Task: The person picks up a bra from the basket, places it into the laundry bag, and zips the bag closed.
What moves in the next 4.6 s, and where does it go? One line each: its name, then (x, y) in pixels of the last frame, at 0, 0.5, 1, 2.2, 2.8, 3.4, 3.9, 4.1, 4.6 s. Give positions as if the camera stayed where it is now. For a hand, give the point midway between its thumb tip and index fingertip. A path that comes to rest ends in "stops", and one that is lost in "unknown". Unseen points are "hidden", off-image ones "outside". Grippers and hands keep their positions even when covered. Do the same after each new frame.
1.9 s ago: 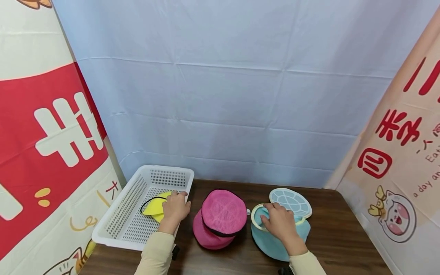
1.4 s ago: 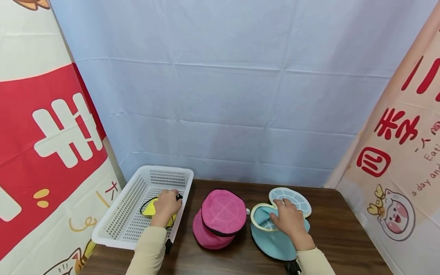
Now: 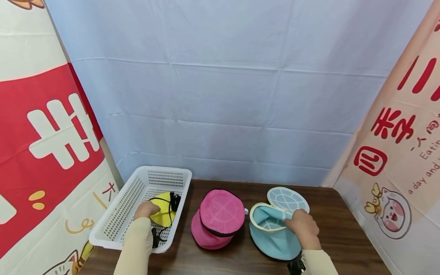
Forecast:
yellow bra with black straps: (164, 209) (163, 209) (163, 209) (163, 206) (164, 203) (164, 203) (162, 203) (161, 202) (162, 197)
left hand: (160, 211) (159, 209) (159, 210) (157, 208) (161, 205) (161, 203) (162, 202) (158, 204) (162, 199)

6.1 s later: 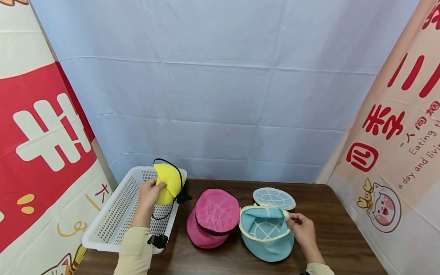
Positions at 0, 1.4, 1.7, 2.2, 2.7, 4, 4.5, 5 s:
yellow bra with black straps: (169, 183) (192, 185) (198, 186) (207, 183) (215, 183) (245, 188) (253, 187) (260, 189)
left hand: (170, 181) (192, 185) (197, 187) (205, 189) (212, 189) (237, 197) (248, 196) (256, 197)

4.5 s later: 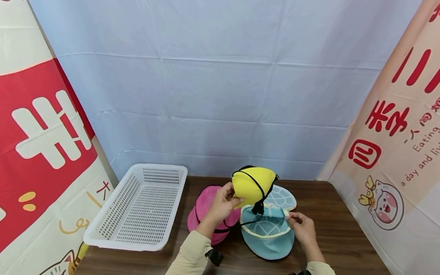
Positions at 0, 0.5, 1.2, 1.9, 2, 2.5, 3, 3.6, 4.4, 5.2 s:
yellow bra with black straps: (254, 185) (261, 186) (263, 194) (265, 205) (266, 208) (268, 218) (270, 221) (271, 222) (267, 221) (268, 221)
left hand: (248, 193) (257, 194) (261, 202) (260, 215) (259, 217) (261, 222) (267, 223) (272, 231) (279, 241) (279, 238)

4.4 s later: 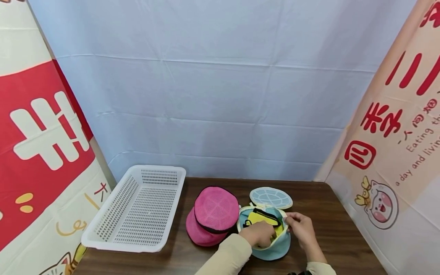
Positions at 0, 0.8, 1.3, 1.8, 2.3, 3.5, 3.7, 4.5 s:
yellow bra with black straps: (265, 222) (266, 221) (269, 224) (272, 225) (273, 227) (267, 228) stops
left hand: (277, 242) (277, 239) (275, 236) (279, 235) (278, 230) (251, 221) stops

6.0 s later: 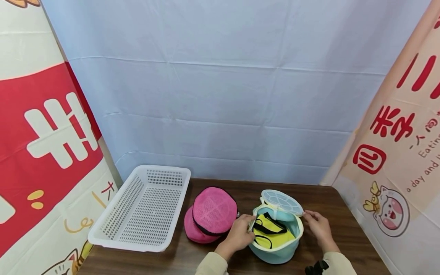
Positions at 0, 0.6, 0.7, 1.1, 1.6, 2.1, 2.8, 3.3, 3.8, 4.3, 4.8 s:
right hand: (310, 211) (305, 213) (304, 213) (302, 214) (303, 215) (306, 213) (313, 204) (312, 201) (314, 198) (316, 196) (313, 198)

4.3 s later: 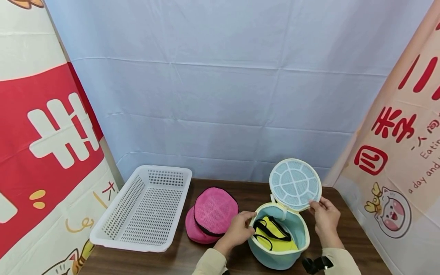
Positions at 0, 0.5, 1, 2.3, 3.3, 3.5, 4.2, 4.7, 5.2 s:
right hand: (317, 197) (315, 199) (312, 205) (310, 215) (305, 221) (307, 213) (301, 213) (299, 214) (298, 217)

